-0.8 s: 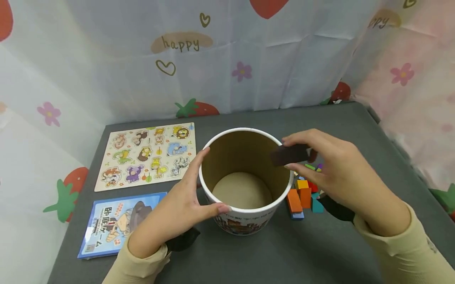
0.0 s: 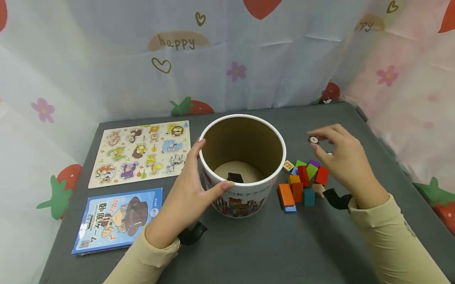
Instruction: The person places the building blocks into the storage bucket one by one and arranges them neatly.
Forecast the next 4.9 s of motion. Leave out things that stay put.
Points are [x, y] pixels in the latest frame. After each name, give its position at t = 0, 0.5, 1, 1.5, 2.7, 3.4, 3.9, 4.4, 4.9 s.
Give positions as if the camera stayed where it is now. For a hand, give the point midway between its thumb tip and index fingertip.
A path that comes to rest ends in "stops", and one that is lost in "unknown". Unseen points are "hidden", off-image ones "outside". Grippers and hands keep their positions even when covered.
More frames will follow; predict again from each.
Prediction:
red block: [321, 175] [324, 177] [330, 160] [252, 146] [253, 177] stops
plain wooden cube: [318, 189] [318, 189] [318, 189] [318, 189] [316, 206] [311, 155] [270, 167] [238, 176] [238, 176]
right hand: [299, 143] [311, 176] [315, 159] [246, 145] [305, 202] [292, 160] [243, 148] [287, 152] [267, 195]

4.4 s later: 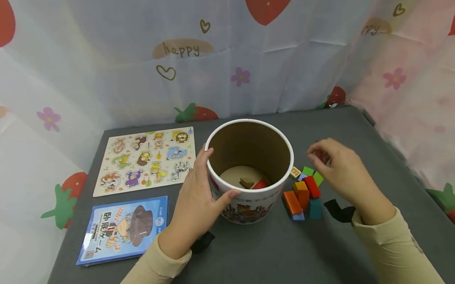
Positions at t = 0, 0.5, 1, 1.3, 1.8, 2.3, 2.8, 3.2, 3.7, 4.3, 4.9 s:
orange rectangular block: [292, 203] [289, 204] [301, 143] [264, 152] [237, 187] [237, 187] [237, 187] [237, 187] [237, 187] hidden hidden
blue number tile: [298, 216] [298, 216] [298, 216] [298, 216] [298, 216] [298, 216] [292, 215] [307, 196] [269, 160] [252, 192] [252, 192]
right hand: [295, 159] [274, 202] [287, 153] [255, 160] [248, 157] [288, 192] [279, 211] [289, 190] [256, 160] [269, 146] [291, 183]

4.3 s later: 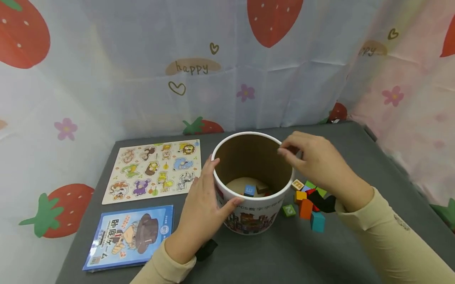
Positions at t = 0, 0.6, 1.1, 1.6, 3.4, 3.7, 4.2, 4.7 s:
green number tile: [289, 211] [289, 211] [289, 211] [289, 211] [289, 211] [288, 209] [300, 183] [263, 165]
right hand: [272, 155] [294, 193] [290, 197] [293, 199] [288, 158] [278, 205] [286, 178] [260, 169]

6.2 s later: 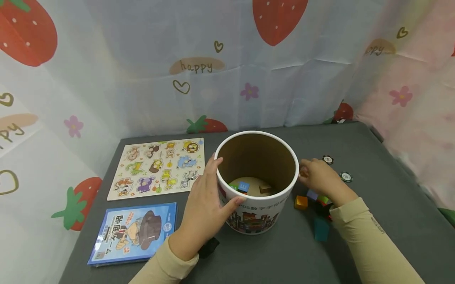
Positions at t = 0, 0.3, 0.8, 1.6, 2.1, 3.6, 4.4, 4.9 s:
wooden tile with orange number: [302, 173] [303, 140] [248, 189] stops
yellow cube: [301, 203] [301, 203] [301, 203] [299, 196] [274, 153] [262, 190] stops
teal block: [321, 230] [321, 230] [321, 230] [321, 230] [321, 230] [309, 230] [250, 181] hidden
right hand: [290, 169] [286, 145] [261, 157] [287, 192] [267, 155] [300, 221] [251, 172] [303, 175]

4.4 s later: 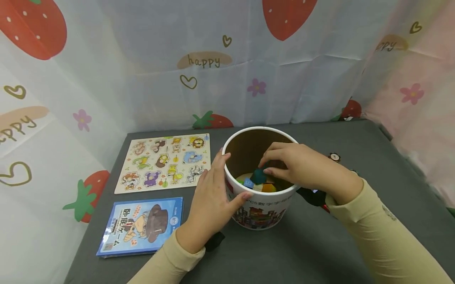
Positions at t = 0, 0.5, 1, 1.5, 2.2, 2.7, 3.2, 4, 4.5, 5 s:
long red block: [326, 208] [326, 208] [332, 208] [336, 173] hidden hidden hidden hidden [255, 187] [255, 187]
long light green block: [332, 190] [332, 190] [332, 190] [332, 190] [331, 190] [331, 190] [333, 189] [260, 162] hidden hidden
right hand: [259, 168] [311, 172] [316, 204] [318, 172] [274, 153] [315, 185] [319, 188] [261, 163] [312, 149] [320, 183]

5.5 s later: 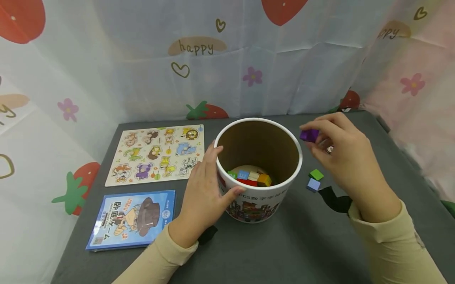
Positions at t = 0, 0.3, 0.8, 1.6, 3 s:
purple cube: [309, 136] [261, 154] [262, 166] [263, 185] hidden
green cube: [316, 175] [316, 175] [316, 175] [317, 157] hidden
right hand: [295, 141] [255, 156] [298, 147] [302, 159] unknown

